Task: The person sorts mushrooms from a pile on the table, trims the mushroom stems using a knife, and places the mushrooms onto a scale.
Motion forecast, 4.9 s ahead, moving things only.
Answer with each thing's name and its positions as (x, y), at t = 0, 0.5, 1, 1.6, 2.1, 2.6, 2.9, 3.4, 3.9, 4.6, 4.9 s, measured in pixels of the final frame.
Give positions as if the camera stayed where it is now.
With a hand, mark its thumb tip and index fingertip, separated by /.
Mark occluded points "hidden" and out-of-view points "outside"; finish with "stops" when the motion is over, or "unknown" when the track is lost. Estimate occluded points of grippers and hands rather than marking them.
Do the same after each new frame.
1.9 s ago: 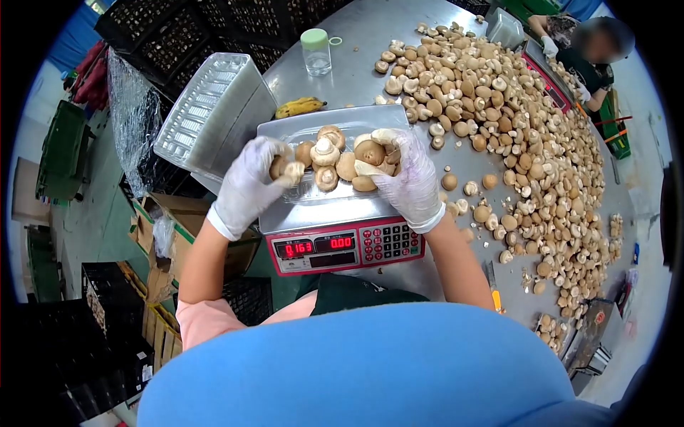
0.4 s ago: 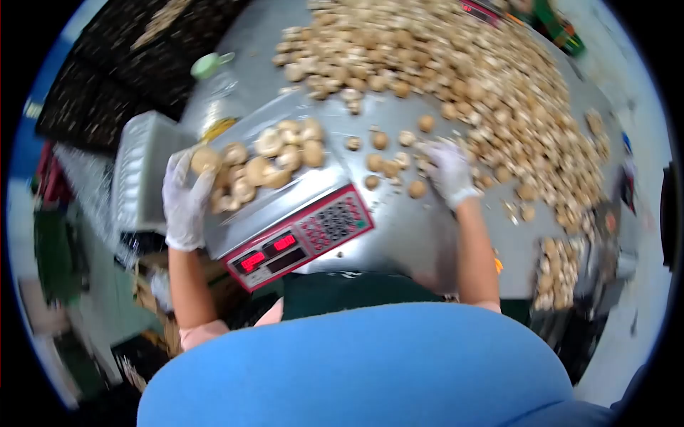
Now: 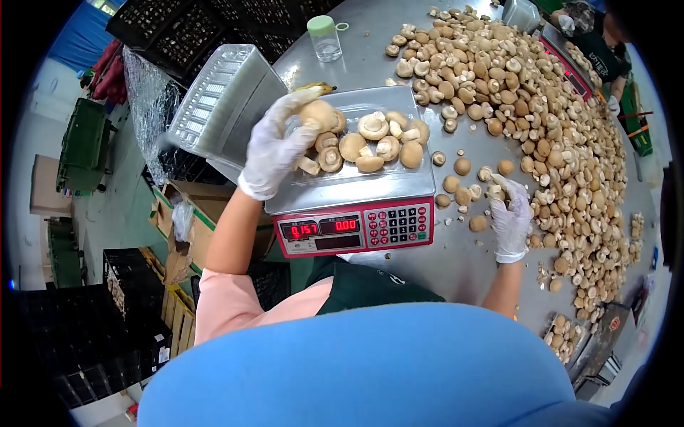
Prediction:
clear plastic tray of mushrooms: (358, 144) (358, 144) (358, 144) (358, 144) (357, 142) (360, 142) (360, 143) (371, 153) (524, 294) (541, 355) (546, 340)
handful of brown mushrooms: (316, 117) (352, 124) (352, 124) (352, 124) (352, 124) (352, 124) (352, 124) (364, 132) (526, 272) hidden hidden
handful of brown mushrooms: (408, 141) (408, 141) (408, 141) (408, 141) (408, 141) (408, 141) (408, 141) (424, 157) (520, 319) hidden hidden
left hand: (320, 124)/(315, 93) (263, 117)/(266, 93) (259, 152)/(261, 130) (289, 157)/(286, 123) (291, 157)/(288, 124) (290, 157)/(287, 124) (291, 156)/(288, 124) (302, 159)/(299, 123) (495, 236)/(520, 212) (541, 272)/(563, 263) (404, 47)/(411, 20)
right hand: (492, 191)/(494, 176) (485, 167)/(479, 155) (437, 143)/(431, 130) (431, 126)/(433, 122) (417, 123)/(425, 115) (420, 126)/(428, 115) (422, 121)/(430, 124) (436, 154)/(438, 152) (525, 327)/(526, 326) (501, 367)/(501, 369) (514, 379)/(518, 377)

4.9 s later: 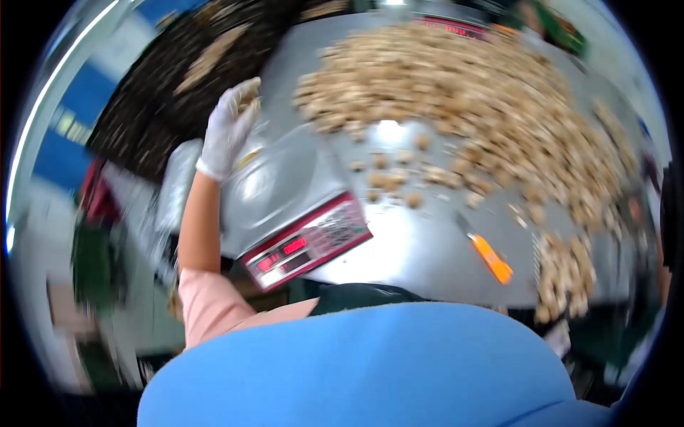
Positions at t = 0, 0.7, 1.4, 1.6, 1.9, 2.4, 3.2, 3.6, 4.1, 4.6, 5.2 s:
clear plastic tray: hidden (187, 172) (207, 123) (284, 180) (279, 183) (283, 182) stops
handful of small mushrooms: hidden hidden hidden hidden hidden (403, 185) (342, 163) (294, 177) hidden hidden (291, 178)
handful of brown mushrooms: hidden hidden hidden hidden hidden hidden hidden hidden hidden (526, 208) (498, 188)
left hand: (257, 104)/(255, 84) (184, 192)/(183, 191) (195, 177)/(192, 169) (265, 216)/(270, 201) (260, 217)/(258, 192) (257, 203)/(256, 180) (279, 219)/(278, 202) (279, 219)/(278, 204) (354, 150)/(362, 135) (420, 149)/(427, 145) (466, 194)/(486, 185)
right hand: (556, 331)/(560, 326) (475, 208)/(478, 196) (478, 217)/(482, 207) (427, 198)/(425, 183) (382, 167)/(371, 152) (401, 180)/(393, 171) (323, 168)/(315, 148) (291, 167)/(284, 139) (470, 173)/(456, 159) (532, 195)/(521, 194) (496, 186)/(499, 169)

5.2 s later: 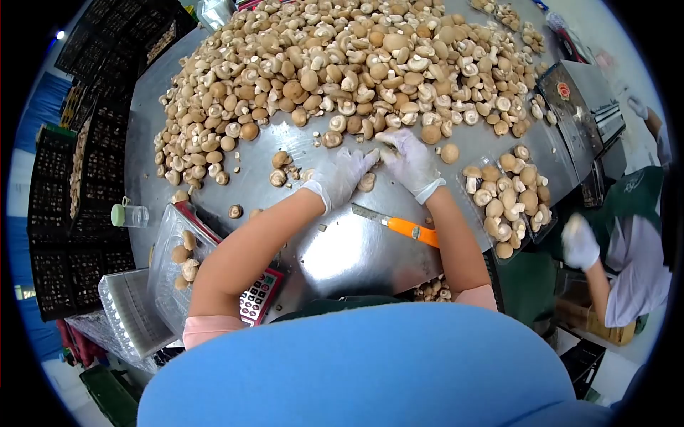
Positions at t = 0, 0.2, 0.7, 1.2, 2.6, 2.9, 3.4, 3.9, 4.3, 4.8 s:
orange-handled knife: (400, 225) (400, 225) (400, 225) (400, 225) (400, 225) hidden hidden hidden (394, 227) (318, 259)
handful of brown mushrooms: (389, 152) (367, 134) (363, 137) (388, 126) (330, 160) (183, 245) (182, 274) (184, 259) stops
handful of white-stemmed mushrooms: hidden hidden hidden (341, 61) (147, 208) (129, 292) (152, 300) (140, 324) (258, 315) (299, 294)
left hand: (355, 178)/(374, 155) (353, 180)/(359, 159) (307, 95)/(324, 67) (341, 63)/(350, 47) (151, 226)/(153, 181) (141, 311)/(132, 282) (172, 311)/(152, 295) (147, 328)/(140, 326) (256, 320)/(268, 294) (281, 283)/(308, 281)
right hand: (385, 152)/(380, 131) (359, 139)/(357, 114) (360, 138)/(358, 123) (378, 134)/(380, 107) (316, 174)/(302, 143) (180, 279)/(153, 256) (179, 296)/(149, 281) (280, 199)/(273, 182) (411, 226)/(422, 208) (344, 260)/(349, 235)

